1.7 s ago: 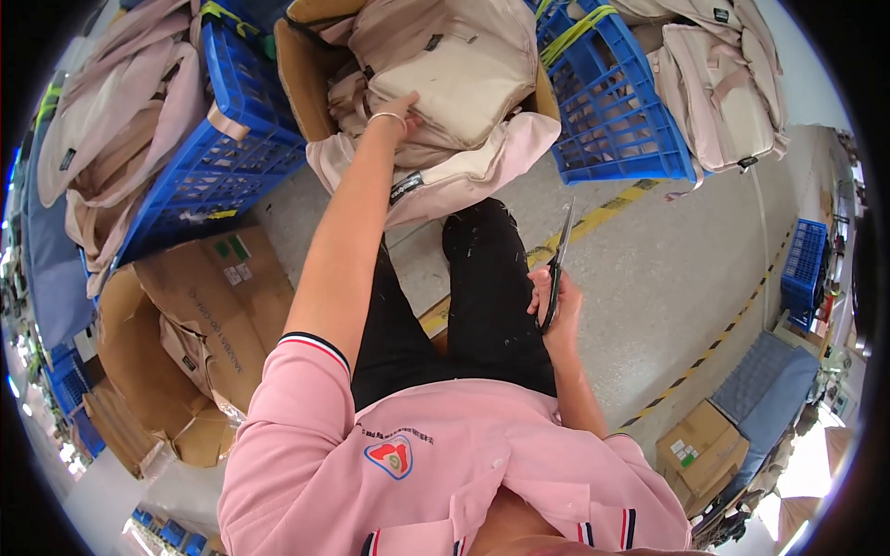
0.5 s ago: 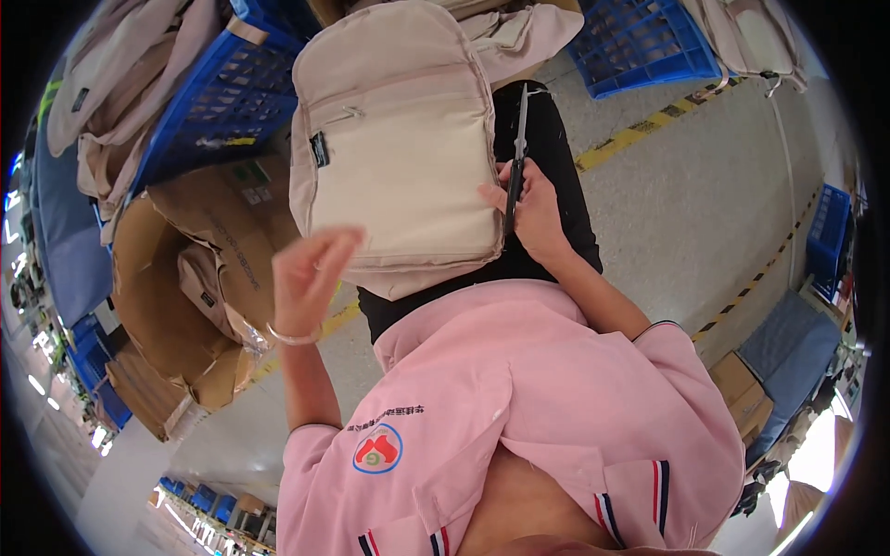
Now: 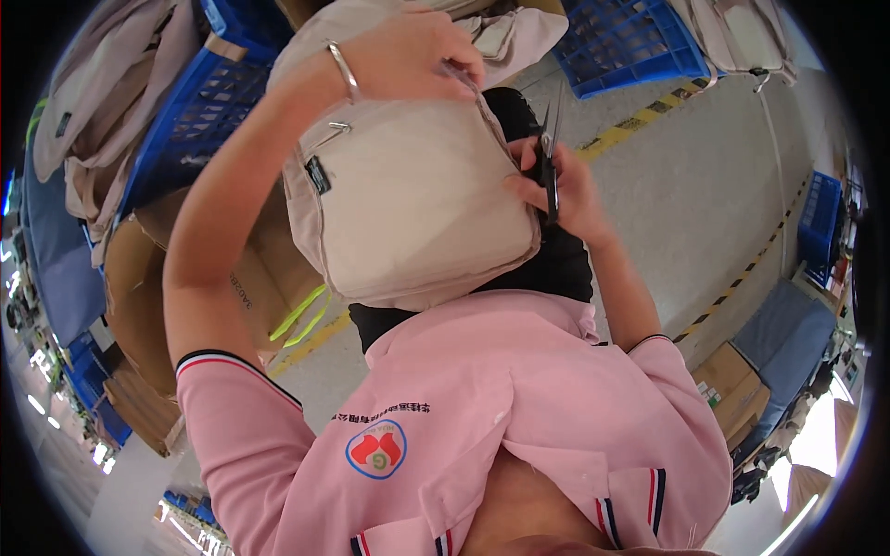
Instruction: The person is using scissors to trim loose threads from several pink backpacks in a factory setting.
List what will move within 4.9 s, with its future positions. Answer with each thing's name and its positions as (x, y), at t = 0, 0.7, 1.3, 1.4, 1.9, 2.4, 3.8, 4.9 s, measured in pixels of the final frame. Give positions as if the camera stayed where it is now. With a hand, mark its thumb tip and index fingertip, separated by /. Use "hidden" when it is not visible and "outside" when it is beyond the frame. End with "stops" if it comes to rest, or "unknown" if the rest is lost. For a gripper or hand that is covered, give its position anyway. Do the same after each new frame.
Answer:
black-handled scissors: (548, 150) (540, 84) (521, 188) (517, 177) (514, 168) (549, 143) (536, 76) (396, 307)
pale pink backpack: (410, 174) (411, 174) (408, 170) (406, 171) (408, 168) (411, 166) (423, 185) (245, 252)
left hand: (463, 90)/(468, 79) (445, 54)/(432, 52) (444, 45)/(436, 43) (446, 46)/(438, 45) (452, 46)/(441, 45) (456, 45)/(443, 46) (432, 87)/(451, 71) (292, 290)/(240, 290)
right hand: (511, 184)/(528, 167) (496, 114)/(504, 108) (492, 229)/(540, 196) (487, 220)/(542, 193) (484, 207)/(532, 197) (513, 169)/(538, 171) (486, 137)/(500, 107) (407, 273)/(397, 276)

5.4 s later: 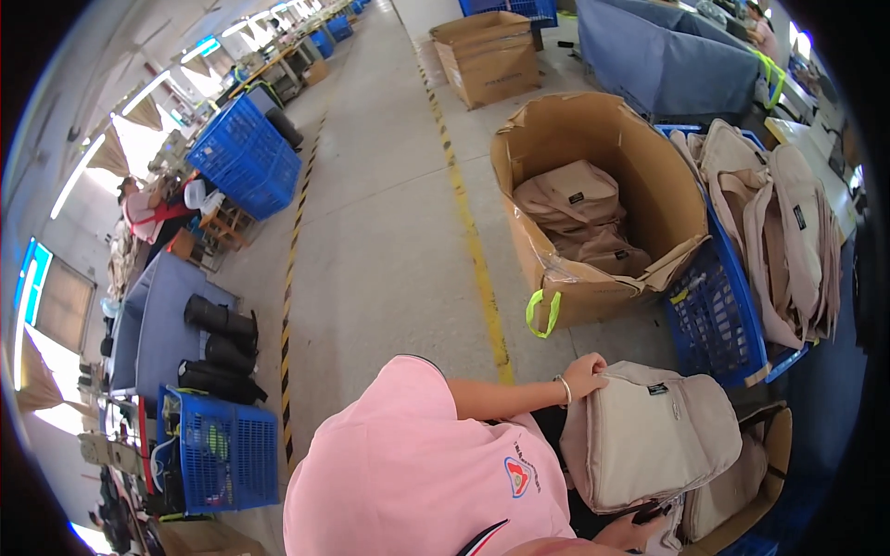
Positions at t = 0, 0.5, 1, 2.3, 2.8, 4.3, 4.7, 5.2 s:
black-handled scissors: (649, 512) (634, 515) (618, 513) outside (696, 539) (700, 504) (659, 527) (657, 509)
pale pink backpack: (647, 434) (653, 440) (651, 451) (701, 418) (701, 454) (660, 461) stops
left hand: (606, 382)/(603, 369) (650, 370)/(651, 369) (672, 391)/(662, 385) (740, 422)/(745, 420) (772, 399)/(772, 405) (707, 461)/(711, 462) (705, 457)/(707, 452) (704, 452)/(706, 449)
right hand: (654, 497)/(664, 502) (629, 501)/(639, 507) (610, 502)/(618, 509) (669, 555)/outside (683, 514)/(687, 521) (685, 485)/(689, 490) (641, 520)/(652, 538) (635, 512)/(649, 529)

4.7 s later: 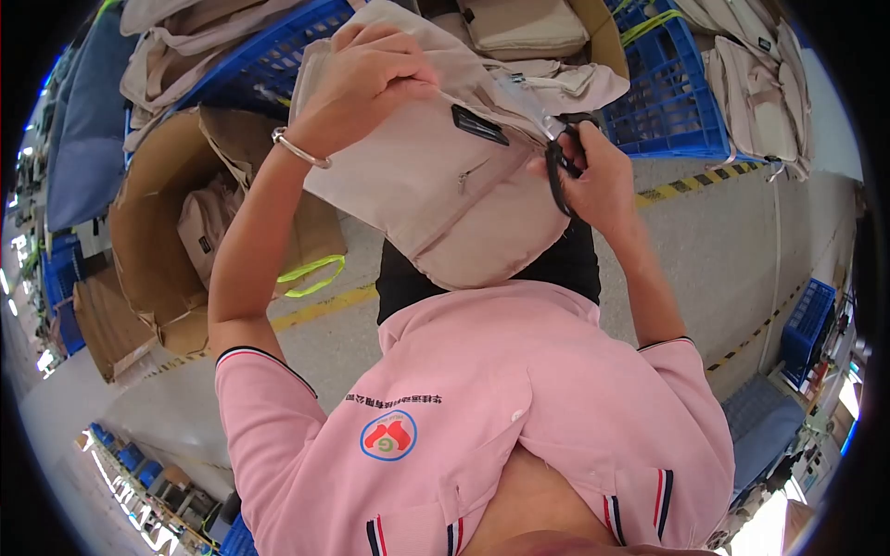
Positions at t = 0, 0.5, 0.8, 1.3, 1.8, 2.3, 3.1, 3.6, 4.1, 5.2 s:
black-handled scissors: (551, 131) (519, 140) (537, 131) (577, 166) (589, 203) (601, 88) (591, 63) (615, 77) (621, 71) (575, 127)
pale pink backpack: (445, 167) (436, 171) (447, 164) (459, 159) (476, 173) (482, 163) (482, 167) (492, 167) (489, 164) (223, 201)
left hand: (425, 90)/(420, 88) (414, 98)/(411, 95) (429, 97)/(432, 91) (358, 140)/(341, 141) (480, 41)/(469, 39) (508, 52)/(507, 35) (502, 67)/(521, 36) (510, 82)/(535, 48) (516, 87)/(538, 56) (181, 332)/(170, 332)
right hand: (534, 163)/(568, 139) (521, 175)/(551, 147) (531, 161)/(557, 150) (558, 172)/(571, 181) (571, 204)/(590, 209) (579, 113)/(622, 98) (600, 91)/(629, 67) (622, 116)/(649, 83) (633, 107)/(664, 72) (571, 150)/(603, 141)

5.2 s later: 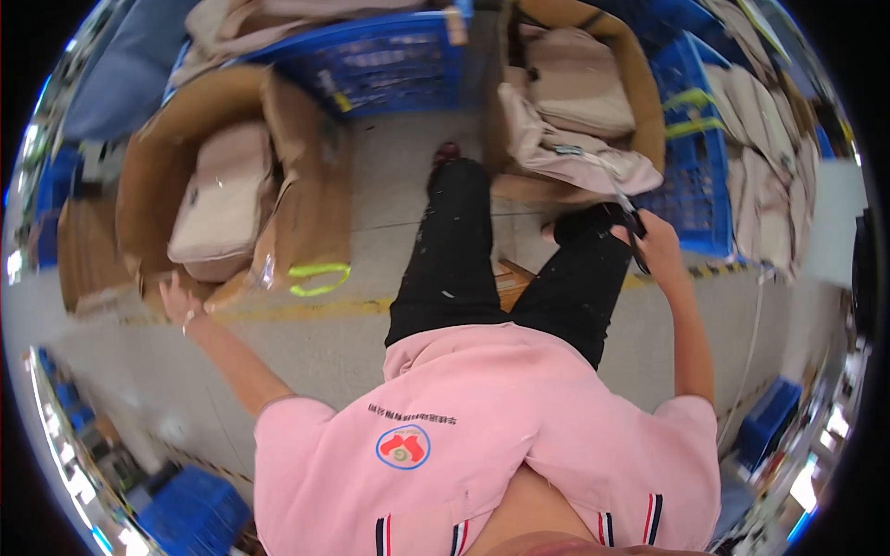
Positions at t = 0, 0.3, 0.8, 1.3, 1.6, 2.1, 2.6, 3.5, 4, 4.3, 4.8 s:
black-handled scissors: (629, 215) (637, 235) (617, 254) (631, 259) (645, 263) (654, 254) (635, 257) (645, 257) (616, 253) stops
pale pink backpack: (577, 81) (577, 81) (609, 94) (619, 62) (619, 75) (557, 204) (545, 225) (560, 233) stops
left hand: (202, 264)/(191, 260) (308, 134)/(306, 125) (584, 145)/(595, 124) (595, 54)/(593, 44) (513, 43)/(524, 15) (507, 296)/(527, 275) (583, 163)/(592, 161) (595, 166)/(579, 163) (608, 179)/(592, 176) (600, 176)/(587, 174) (606, 181)/(593, 178)
right hand: (620, 234)/(648, 235) (616, 250)/(638, 261) (595, 255)/(622, 262) (609, 257)/(630, 264) (636, 247)/(636, 254) (625, 250)/(629, 254) (611, 264)/(619, 257) (618, 265)/(637, 266) (593, 274)/(627, 275) (589, 275)/(619, 279) (592, 271)/(627, 277)

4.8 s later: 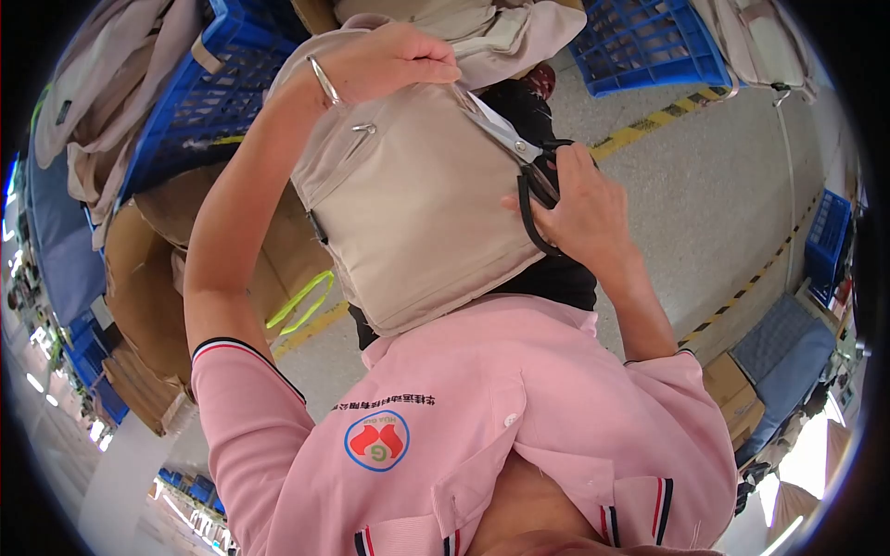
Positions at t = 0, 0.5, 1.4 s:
black-handled scissors: (528, 154) (555, 140) (540, 103)
left hand: (452, 77)/(436, 83) (466, 91)/(467, 90) (313, 149)/(309, 143)
right hand: (505, 200)/(560, 176) (532, 163)/(550, 176) (505, 134)/(520, 122)

